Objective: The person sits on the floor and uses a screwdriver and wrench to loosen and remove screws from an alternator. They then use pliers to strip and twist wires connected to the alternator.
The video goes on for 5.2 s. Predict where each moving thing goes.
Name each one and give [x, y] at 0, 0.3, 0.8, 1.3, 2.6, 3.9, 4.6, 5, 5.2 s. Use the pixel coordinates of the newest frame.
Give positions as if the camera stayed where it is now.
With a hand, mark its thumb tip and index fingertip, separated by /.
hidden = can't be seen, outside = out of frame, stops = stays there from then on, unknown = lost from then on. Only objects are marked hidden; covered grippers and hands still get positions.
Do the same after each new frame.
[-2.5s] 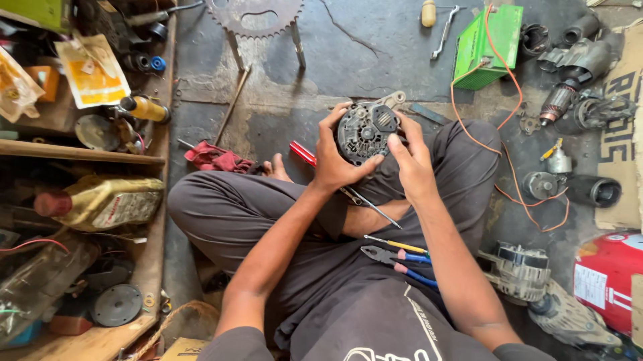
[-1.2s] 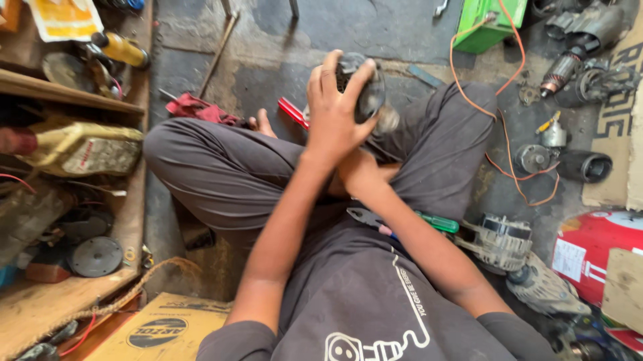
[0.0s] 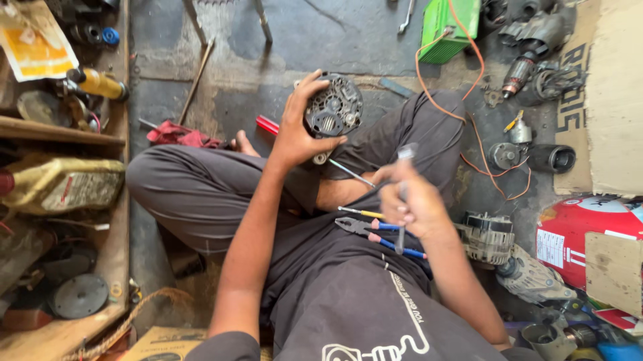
silver ring wrench: [403, 199] [408, 125] [407, 125] [401, 118] [407, 93] [396, 135] [373, 151] [396, 140] [401, 117]
left hand: [343, 139]/[325, 79] [342, 138]/[318, 78] [343, 137]/[317, 79] [344, 138]/[319, 78] [352, 123]/[343, 111] [356, 128]/[342, 108] [357, 132]/[302, 81] stops
right hand: [425, 156]/[394, 165] [403, 132]/[399, 114] [393, 121]/[398, 109] [385, 119]/[380, 108] [411, 86]/[412, 79] [393, 144]/[373, 127] [371, 150]/[371, 127] [390, 142]/[375, 121] [399, 122]/[377, 114]

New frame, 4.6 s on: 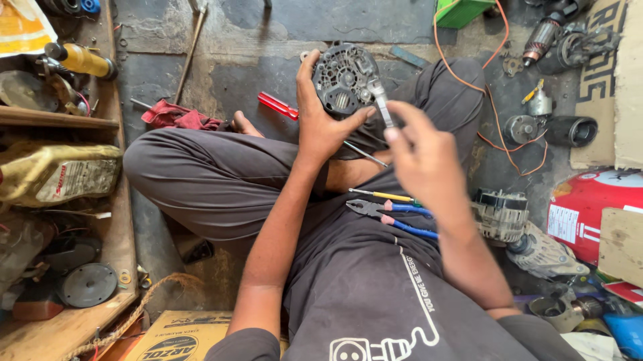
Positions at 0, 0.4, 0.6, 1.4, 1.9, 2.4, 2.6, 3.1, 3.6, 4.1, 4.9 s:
silver ring wrench: [391, 130] [418, 118] [423, 92] [416, 123] [427, 81] [424, 67] [411, 39] [409, 51] [421, 85] [423, 105] [415, 113]
left hand: [371, 108]/[312, 52] [371, 109]/[314, 56] [372, 108]/[315, 54] [370, 108]/[314, 55] [375, 108]/[312, 52] [371, 106]/[335, 65] [366, 109]/[356, 88] [365, 109]/[366, 93] [363, 108]/[363, 90] [366, 106]/[348, 88] [364, 107]/[359, 89]
right hand: [389, 130]/[389, 104] [410, 120]/[394, 98] [420, 98]/[397, 89] [409, 120]/[400, 101] [417, 93]/[401, 77] [411, 78]/[404, 66] [398, 60]/[402, 47] [400, 66]/[402, 50] [405, 87]/[406, 73] [402, 97]/[402, 91] [397, 101]/[396, 99]

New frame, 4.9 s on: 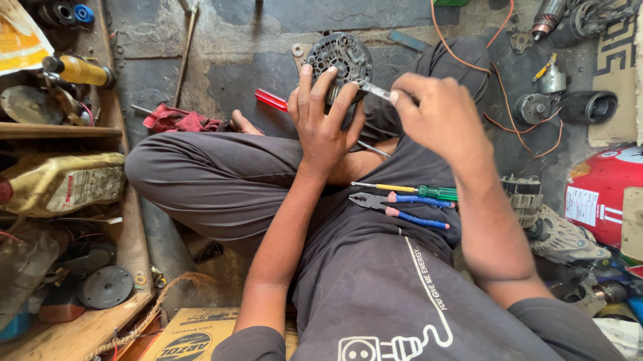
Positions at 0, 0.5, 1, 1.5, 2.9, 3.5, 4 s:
silver ring wrench: [414, 104] [429, 97] [435, 55] [399, 25] [424, 98] [415, 113] [414, 118]
left hand: [361, 102]/[353, 84] [364, 100]/[343, 75] [365, 102]/[347, 75] [364, 102]/[357, 84] [365, 100]/[358, 79] [365, 99]/[352, 76] [365, 101]/[356, 84]
right hand: [394, 93]/[394, 91] [407, 84]/[409, 84] [389, 79]/[410, 61] [375, 68]/[387, 40] [382, 86]/[391, 71] [376, 92]/[386, 85] [374, 93]/[385, 88]

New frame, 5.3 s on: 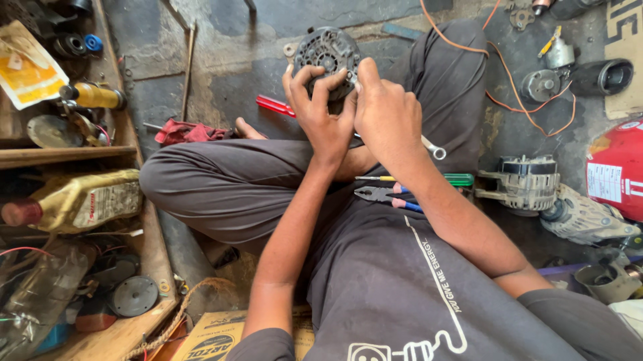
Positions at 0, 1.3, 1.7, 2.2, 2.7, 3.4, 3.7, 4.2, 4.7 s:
round metal alternator: [328, 61] [335, 67] [337, 68] [332, 67] [321, 71] [324, 67] [323, 65] [309, 68] [309, 68]
silver ring wrench: [397, 116] [418, 85] [417, 84] [424, 80] [409, 139] [413, 63] [405, 35] [405, 29] [407, 42]
black smartphone: [217, 250] [217, 250] [217, 250] [217, 250] [217, 250] [217, 250] [217, 250] [211, 242] [207, 235]
left hand: [355, 90]/[341, 75] [360, 90]/[354, 29] [362, 90]/[356, 34] [369, 84]/[352, 25] [343, 97]/[309, 44] [361, 94]/[314, 39] [355, 89]/[321, 36] [142, 194]/[129, 192] [215, 218]/[182, 230]
right hand: [357, 84]/[366, 77] [366, 81]/[385, 96] [367, 80]/[391, 96] [379, 75]/[389, 74] [374, 145]/[372, 134] [370, 72]/[377, 64] [362, 69]/[369, 62] [358, 70]/[359, 50] [361, 70]/[369, 62]

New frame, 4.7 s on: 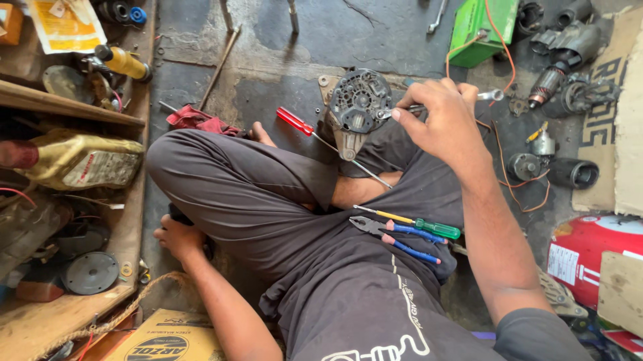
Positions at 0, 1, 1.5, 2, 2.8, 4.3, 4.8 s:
silver ring wrench: [442, 105] [440, 94] [429, 112] [435, 114] [433, 131] [437, 138] [435, 141]
black smartphone: [191, 229] [177, 214] [170, 207] [161, 211] [165, 220] stops
right hand: [396, 117]/[405, 112] [396, 93]/[404, 90] [393, 110]/[401, 102] [401, 114]/[409, 108] [391, 117]/[389, 109] [397, 116]/[399, 111] [396, 116]/[399, 112]

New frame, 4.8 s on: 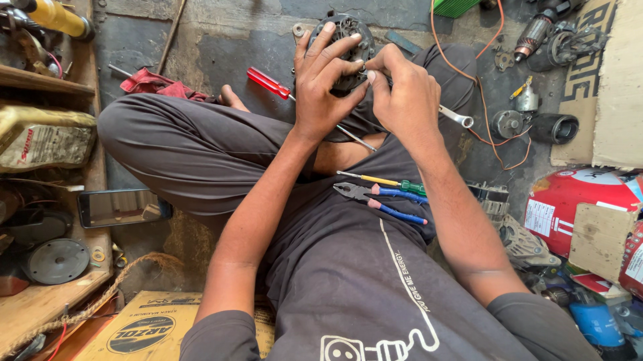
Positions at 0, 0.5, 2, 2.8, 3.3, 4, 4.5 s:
silver ring wrench: [417, 97] [415, 98] [427, 25] [436, 35] [415, 102] [420, 98] [420, 98]
left hand: [368, 79]/[357, 69] [369, 78]/[355, 38] [370, 83]/[361, 67] [372, 82]/[360, 70] [370, 80]/[360, 55] [372, 79]/[378, 24] [374, 79]/[371, 41]
right hand: [373, 71]/[376, 65] [373, 70]/[377, 64] [377, 65]/[395, 38] [381, 68]/[407, 50] [378, 80]/[396, 90] [377, 74]/[402, 107] [377, 72]/[399, 108]

